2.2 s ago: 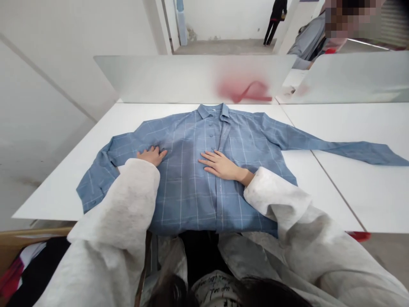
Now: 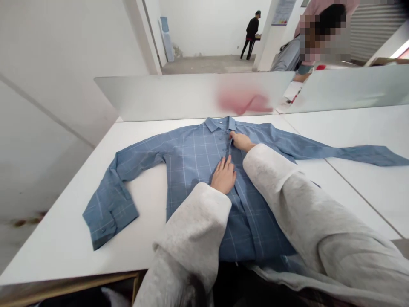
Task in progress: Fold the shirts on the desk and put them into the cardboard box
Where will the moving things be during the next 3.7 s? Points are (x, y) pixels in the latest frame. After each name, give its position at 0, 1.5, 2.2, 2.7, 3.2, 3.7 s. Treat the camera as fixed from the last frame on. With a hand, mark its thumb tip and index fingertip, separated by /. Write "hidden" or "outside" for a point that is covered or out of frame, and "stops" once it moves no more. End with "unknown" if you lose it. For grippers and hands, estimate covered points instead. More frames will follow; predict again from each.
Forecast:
left hand: (235, 172)/(234, 169) (236, 173)/(236, 165) (233, 171)/(235, 169) (230, 169)/(233, 161) (240, 179)/(240, 162) (234, 172)/(242, 167)

